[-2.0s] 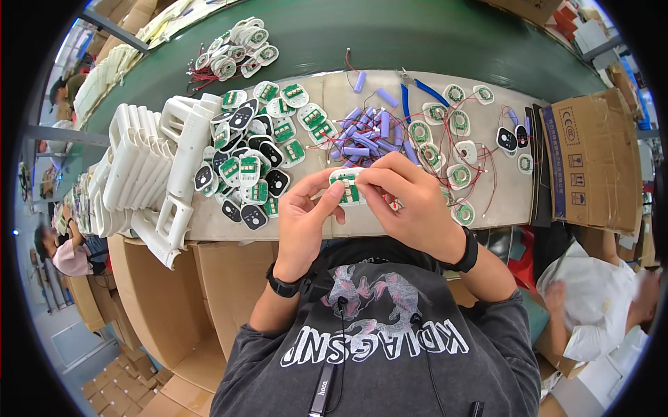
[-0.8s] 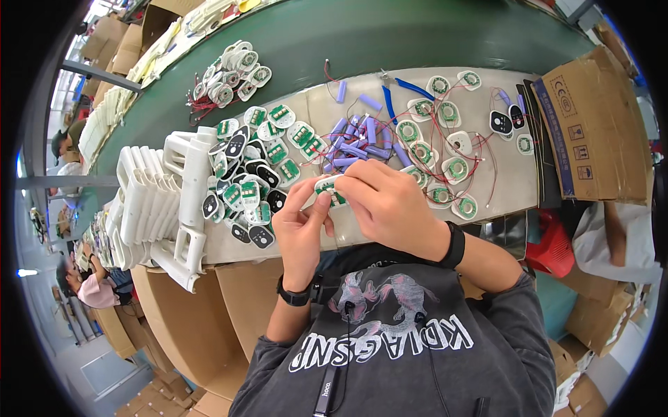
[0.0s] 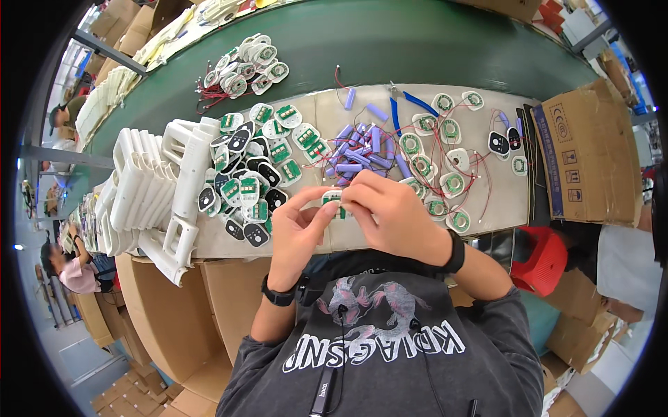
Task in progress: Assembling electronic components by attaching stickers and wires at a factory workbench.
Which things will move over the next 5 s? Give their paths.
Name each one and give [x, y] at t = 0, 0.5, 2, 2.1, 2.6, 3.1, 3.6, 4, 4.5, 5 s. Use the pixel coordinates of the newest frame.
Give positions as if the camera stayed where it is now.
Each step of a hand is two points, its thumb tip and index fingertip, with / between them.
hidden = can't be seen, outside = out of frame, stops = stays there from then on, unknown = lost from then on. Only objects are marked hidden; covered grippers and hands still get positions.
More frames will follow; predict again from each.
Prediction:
white oval panel with green circuit board: [336, 204] [244, 216] [328, 185] [329, 185] [330, 182] [332, 178] [336, 181] stops
white LED module with red wire: hidden [306, 208] [341, 217] stops
left hand: [331, 205]/[331, 192] [220, 222]/[225, 194] [328, 207]/[311, 163] [330, 210]/[310, 166] [334, 206]/[313, 167] [333, 200]/[309, 162] [336, 202]/[316, 161] [339, 205]/[321, 165] [340, 203]/[316, 173] [335, 201]/[313, 178]
right hand: [363, 201]/[351, 193] [372, 131]/[372, 125] [362, 186]/[362, 184] [359, 188]/[360, 185] [352, 193]/[354, 190] [355, 189]/[353, 182] [359, 193]/[353, 185] [365, 197]/[355, 187] [366, 200]/[359, 192] [361, 206]/[353, 187]

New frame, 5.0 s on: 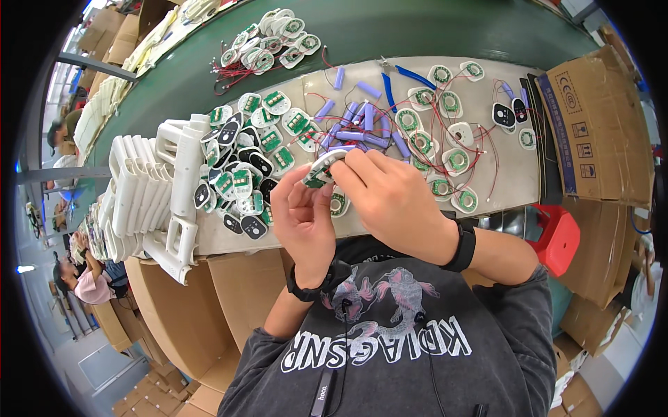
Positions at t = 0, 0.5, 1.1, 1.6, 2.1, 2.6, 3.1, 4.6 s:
white oval panel with green circuit board: [325, 169] [325, 169] [332, 169] [333, 167] [332, 168] [329, 152] [322, 138] hidden
purple battery with wire lead: [350, 136] [350, 136] [350, 136] [350, 136] [350, 136] [367, 142] hidden hidden
left hand: [327, 188]/[300, 165] [333, 187]/[306, 156] [335, 189]/[315, 151] [334, 189]/[312, 148] [334, 189]/[312, 148] [326, 174]/[312, 145] [310, 167]/[309, 133] [349, 173]/[352, 155]
right hand: [353, 191]/[342, 171] [355, 185]/[347, 173] [361, 183]/[355, 174] [365, 181]/[359, 173] [355, 180]/[353, 175] [385, 137]/[379, 120] [356, 143]/[344, 128] unknown

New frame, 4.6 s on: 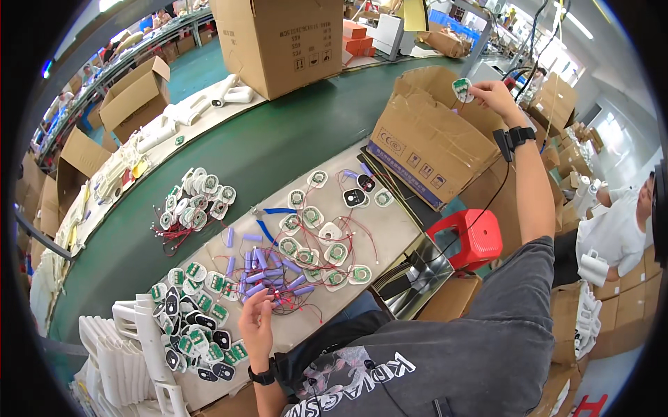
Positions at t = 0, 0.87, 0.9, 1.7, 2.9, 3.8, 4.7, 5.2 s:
bunch of white LED modules with red wires: [194, 202] [194, 202] [194, 202] [190, 198] [164, 171] [287, 240] [311, 235] [310, 240]
left hand: [267, 304]/[263, 291] [277, 306]/[274, 294] [276, 309]/[273, 296] [271, 329]/[265, 318] [265, 329]/[259, 318] [269, 320]/[267, 312] [279, 328]/[278, 318] [283, 322]/[282, 312]
right hand: [469, 87]/[469, 89] [279, 167]/[280, 165] [271, 175]/[272, 172] [192, 224]/[165, 218] [153, 107]/[153, 107] [313, 156]/[292, 146] [295, 180]/[295, 174] [260, 179]/[261, 170]

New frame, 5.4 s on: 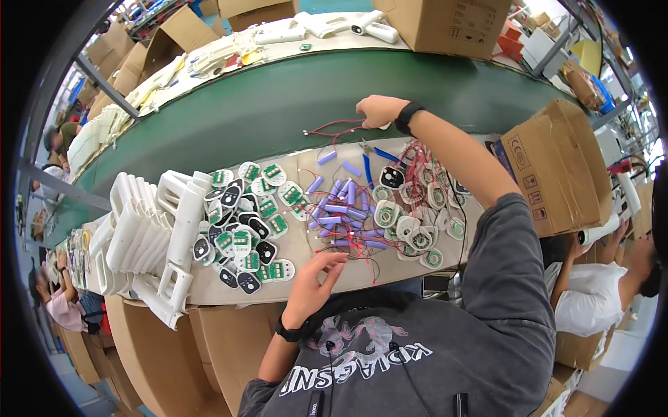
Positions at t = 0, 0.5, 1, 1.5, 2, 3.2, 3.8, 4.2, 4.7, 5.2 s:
white LED module with red wire: [366, 111] [370, 111] [376, 110] [411, 229] [391, 274] stops
white LED module with red wire: [384, 125] [386, 119] [389, 113] [431, 227] [422, 201] [364, 242] [369, 248] [373, 246] [383, 228] [392, 191]
white oval panel with green circuit board: hidden hidden hidden hidden hidden [305, 226] [319, 231] [307, 231] [348, 242] [394, 242]
left hand: [340, 268]/[345, 257] [330, 278]/[333, 268] [317, 244]/[322, 233] [332, 190]/[335, 178] [328, 162]/[319, 145] [296, 220]/[305, 207] [306, 223]/[318, 209] [296, 225]/[308, 209] [374, 242]/[370, 237] [423, 242]/[422, 228]
right hand: [363, 123]/[359, 116] [361, 122]/[353, 116] [398, 83]/[393, 87] [434, 176]/[436, 193] [459, 163]/[451, 180] [373, 192]/[348, 191] [360, 209]/[345, 213] [353, 191]/[339, 191] [370, 142]/[360, 139] [385, 131]/[376, 128]

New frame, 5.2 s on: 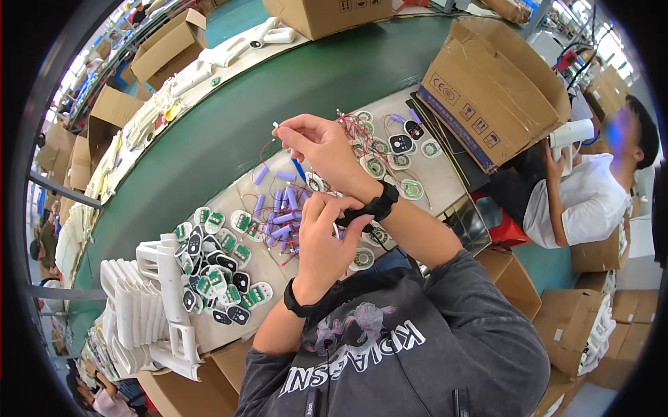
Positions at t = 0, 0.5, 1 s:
right hand: [283, 132]/[278, 132] [272, 160]/[270, 157] [274, 165]/[271, 160]

